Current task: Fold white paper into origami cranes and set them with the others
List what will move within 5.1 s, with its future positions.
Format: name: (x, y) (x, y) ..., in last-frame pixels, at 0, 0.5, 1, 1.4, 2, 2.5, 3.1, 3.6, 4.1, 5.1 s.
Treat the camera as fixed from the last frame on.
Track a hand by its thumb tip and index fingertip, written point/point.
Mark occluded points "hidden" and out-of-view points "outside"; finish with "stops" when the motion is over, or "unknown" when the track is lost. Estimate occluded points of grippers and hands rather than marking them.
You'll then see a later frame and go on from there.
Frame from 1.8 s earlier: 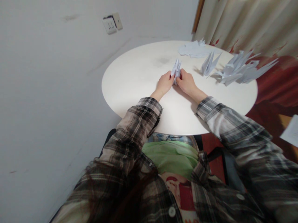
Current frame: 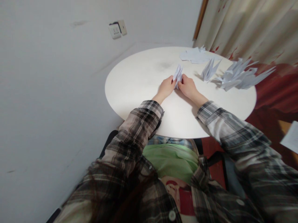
left hand: (175, 80)/(176, 83) (175, 80)/(176, 82) (175, 80)/(176, 83) (175, 80)/(176, 83) (173, 84)/(176, 84) (174, 81)/(176, 83) (173, 77)/(176, 77) (175, 76)/(174, 77) (172, 74)/(170, 76) (168, 75)/(169, 74)
right hand: (176, 80)/(177, 81) (176, 81)/(177, 81) (175, 80)/(176, 81) (178, 78)/(177, 79) (178, 79)/(177, 79) (178, 79)/(177, 81) (179, 76)/(177, 79) (179, 73)/(181, 77) (178, 71)/(182, 76) (177, 76)/(180, 77)

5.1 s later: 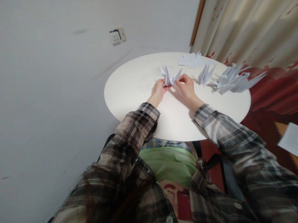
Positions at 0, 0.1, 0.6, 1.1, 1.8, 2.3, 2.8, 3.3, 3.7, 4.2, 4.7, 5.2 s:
white origami paper crane: (170, 78) (170, 78) (171, 78) (171, 79) (177, 76) (177, 76) (176, 77) (179, 80) (179, 80) (175, 78) (174, 78) (172, 77)
left hand: (166, 79)/(166, 78) (165, 79)/(165, 78) (168, 79)/(168, 78) (168, 80)/(168, 79) (177, 80)/(175, 82) (179, 87)/(175, 83) (175, 88)/(174, 82) (176, 91)/(176, 85) (175, 90)/(175, 84) (174, 87)/(172, 82) (172, 86)/(170, 80) (171, 85)/(169, 79)
right hand: (174, 80)/(177, 81) (173, 82)/(177, 82) (174, 81)/(176, 79) (174, 83)/(175, 80) (177, 77)/(180, 77) (177, 79)/(180, 78) (181, 72)/(179, 78) (183, 71)/(182, 75) (183, 71)/(180, 76) (177, 78)/(177, 77) (177, 80)/(178, 83) (174, 83)/(178, 84)

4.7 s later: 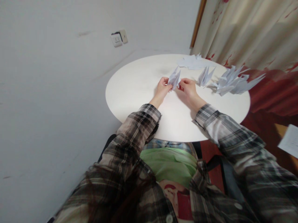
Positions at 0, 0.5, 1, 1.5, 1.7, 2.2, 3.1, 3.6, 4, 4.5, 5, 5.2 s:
left hand: (172, 87)/(170, 81) (171, 86)/(169, 80) (169, 84)/(168, 80) (170, 86)/(168, 80) (171, 86)/(170, 81) (168, 84)/(169, 80) (170, 81)/(170, 80) (171, 83)/(171, 81) (170, 84)/(170, 81) (172, 82)/(172, 80) (170, 84)/(171, 81) (171, 85)/(172, 82)
right hand: (177, 82)/(179, 84) (174, 84)/(178, 86) (173, 89)/(176, 86) (178, 76)/(180, 82) (181, 71)/(179, 81) (176, 77)/(174, 81) (176, 74)/(172, 81) (180, 70)/(172, 81) (184, 68)/(173, 80) (184, 68)/(172, 80) (178, 72)/(174, 81) (174, 77)/(173, 82)

